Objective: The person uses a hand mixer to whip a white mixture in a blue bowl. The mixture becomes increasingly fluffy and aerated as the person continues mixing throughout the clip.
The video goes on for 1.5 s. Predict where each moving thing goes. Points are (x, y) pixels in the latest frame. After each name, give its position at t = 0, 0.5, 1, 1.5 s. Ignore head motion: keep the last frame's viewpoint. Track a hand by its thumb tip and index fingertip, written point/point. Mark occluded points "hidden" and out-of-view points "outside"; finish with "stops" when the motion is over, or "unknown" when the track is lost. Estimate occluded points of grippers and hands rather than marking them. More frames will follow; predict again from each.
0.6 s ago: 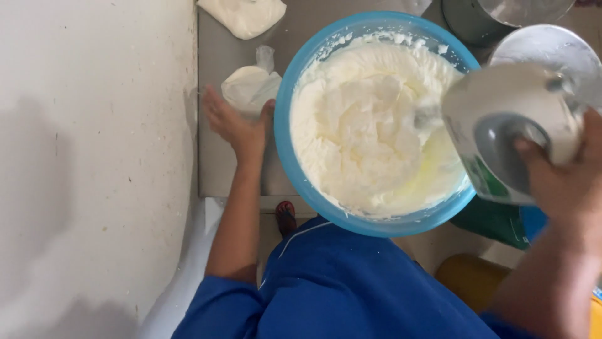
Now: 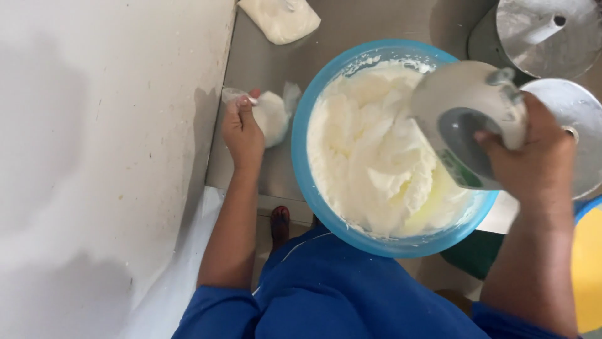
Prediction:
white and grey hand mixer: (468, 122) (484, 131) (490, 160) (455, 142)
small round clear bag of white powder: (267, 117) (271, 134) (260, 163) (249, 173)
left hand: (241, 100)/(258, 95) (284, 143)/(233, 109) (231, 162)/(242, 158) (224, 180)/(233, 183)
right hand: (485, 136)/(505, 103) (500, 139)/(525, 107) (511, 162)/(525, 140) (470, 145)/(480, 122)

